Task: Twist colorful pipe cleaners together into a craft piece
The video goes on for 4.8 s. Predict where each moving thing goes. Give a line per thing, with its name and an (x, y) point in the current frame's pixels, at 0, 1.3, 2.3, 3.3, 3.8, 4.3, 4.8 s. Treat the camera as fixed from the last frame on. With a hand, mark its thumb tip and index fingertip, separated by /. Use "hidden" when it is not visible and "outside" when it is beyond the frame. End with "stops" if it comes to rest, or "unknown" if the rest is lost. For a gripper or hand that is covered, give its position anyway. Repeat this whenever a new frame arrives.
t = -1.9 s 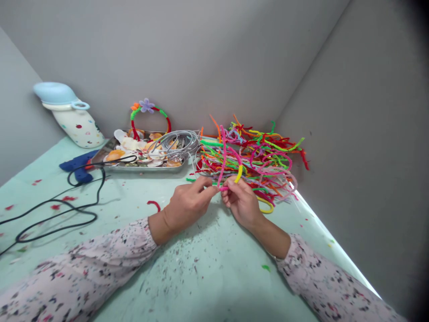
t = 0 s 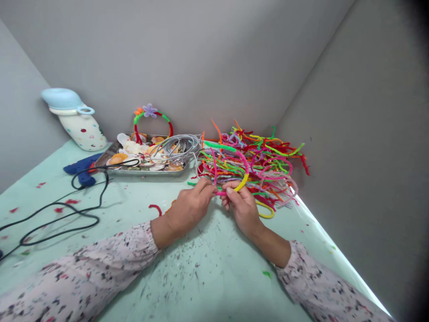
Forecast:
pink, yellow and green pipe cleaner headband: (244, 181) (252, 181) (245, 192) (244, 194) (242, 190) (254, 182) (245, 181)
left hand: (212, 194)/(216, 191) (215, 195)/(215, 192) (214, 192)/(218, 190) (214, 190)/(215, 191) (213, 188)/(209, 194) (225, 214)/(226, 216) (212, 191)/(214, 184)
right hand: (228, 188)/(225, 188) (235, 183)/(232, 183) (225, 189)/(221, 188) (222, 189)/(219, 194) (221, 191)/(218, 194) (235, 179)/(236, 180) (229, 185)/(227, 187)

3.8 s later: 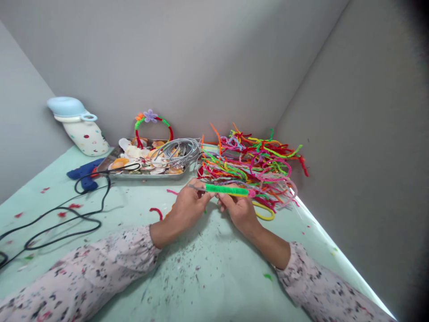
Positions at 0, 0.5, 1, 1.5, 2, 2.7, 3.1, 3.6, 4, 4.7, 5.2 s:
pink, yellow and green pipe cleaner headband: (241, 192) (254, 184) (244, 183) (243, 184) (242, 183) (243, 184) (242, 186) (241, 187) (241, 188) (240, 190) (242, 182)
left hand: (213, 191)/(209, 197) (225, 217)/(226, 219) (212, 194)/(214, 187) (214, 196)/(219, 194) (214, 198)/(219, 198) (218, 198)/(218, 206) (215, 197)/(212, 206) (212, 195)/(212, 201) (212, 195)/(214, 199) (211, 195)/(213, 201) (214, 199)/(217, 193)
right hand: (221, 193)/(218, 197) (234, 182)/(235, 182) (228, 188)/(227, 189) (228, 192)/(228, 193) (227, 194)/(227, 195) (226, 195)/(227, 196) (224, 195)/(224, 197) (223, 196)/(222, 199) (223, 197)/(221, 201) (222, 198)/(221, 203) (225, 190)/(225, 191)

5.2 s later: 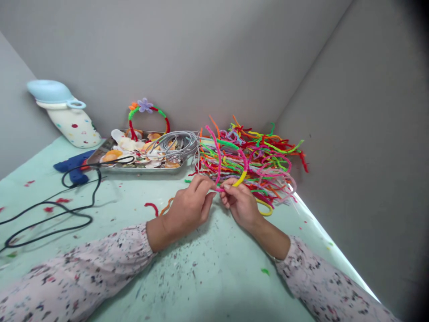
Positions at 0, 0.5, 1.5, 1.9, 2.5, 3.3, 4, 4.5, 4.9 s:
short orange pipe cleaner: (168, 206) (168, 206) (168, 206) (168, 206) (168, 206) (168, 206) (167, 231) (167, 246) (172, 247)
left hand: (212, 194)/(216, 188) (213, 193)/(218, 189) (211, 192)/(216, 190) (214, 195)/(221, 188) (217, 193)/(211, 187) (217, 192)/(212, 192) (216, 190)/(213, 188) (214, 187)/(211, 192) (216, 189)/(210, 196)

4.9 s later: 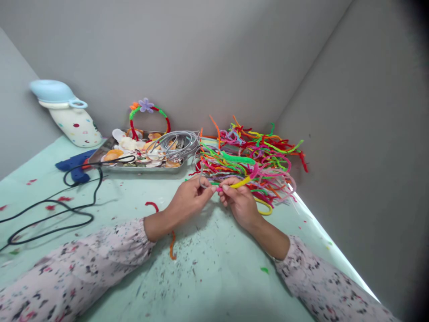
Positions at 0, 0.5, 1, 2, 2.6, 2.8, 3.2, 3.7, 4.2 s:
short orange pipe cleaner: (172, 245) (185, 266) stops

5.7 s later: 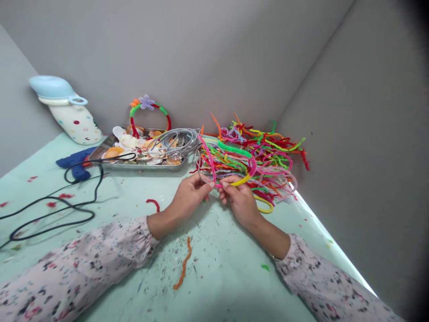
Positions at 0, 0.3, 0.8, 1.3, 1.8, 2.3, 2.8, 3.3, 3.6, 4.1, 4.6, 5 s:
pink, yellow and green pipe cleaner headband: (243, 181) (242, 182) (237, 188) (233, 191) (244, 181) (246, 182) (245, 183) (246, 183) (247, 183) (247, 182) (243, 179) (242, 179)
left hand: (217, 184)/(212, 187) (215, 183)/(210, 188) (207, 188)/(205, 193) (207, 185)/(202, 197) (213, 187)/(212, 181) (215, 188)/(218, 184) (214, 186)/(216, 184) (215, 186)/(216, 183) (215, 185)/(216, 182) (215, 185)/(215, 186) (214, 184)/(211, 190) (214, 186)/(209, 192)
right hand: (223, 183)/(221, 184) (221, 184)/(219, 186) (219, 189)/(215, 189) (218, 192)/(214, 193) (223, 182)/(222, 184) (225, 182)/(223, 183) (226, 182)/(220, 188) (226, 182)/(221, 187) (227, 181)/(223, 181) (226, 181)/(224, 181) (223, 183)/(222, 184) (222, 184)/(221, 183)

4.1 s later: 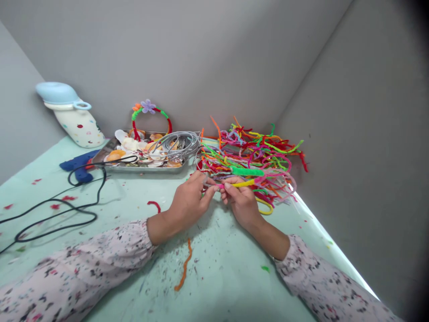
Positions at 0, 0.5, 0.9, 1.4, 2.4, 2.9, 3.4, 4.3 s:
pink, yellow and green pipe cleaner headband: (246, 183) (243, 181) (241, 181) (240, 180) (238, 181) (239, 180) stops
left hand: (215, 187)/(215, 188) (214, 186)/(211, 192) (214, 188)/(209, 194) (216, 189)/(204, 195) (212, 192)/(203, 196) (219, 186)/(205, 196) (216, 189)/(210, 199) (212, 188)/(210, 194)
right hand: (226, 183)/(224, 183) (223, 185)/(222, 186) (221, 186)/(220, 185) (220, 187)/(219, 186) (219, 189)/(218, 188) (221, 188)/(219, 186) stops

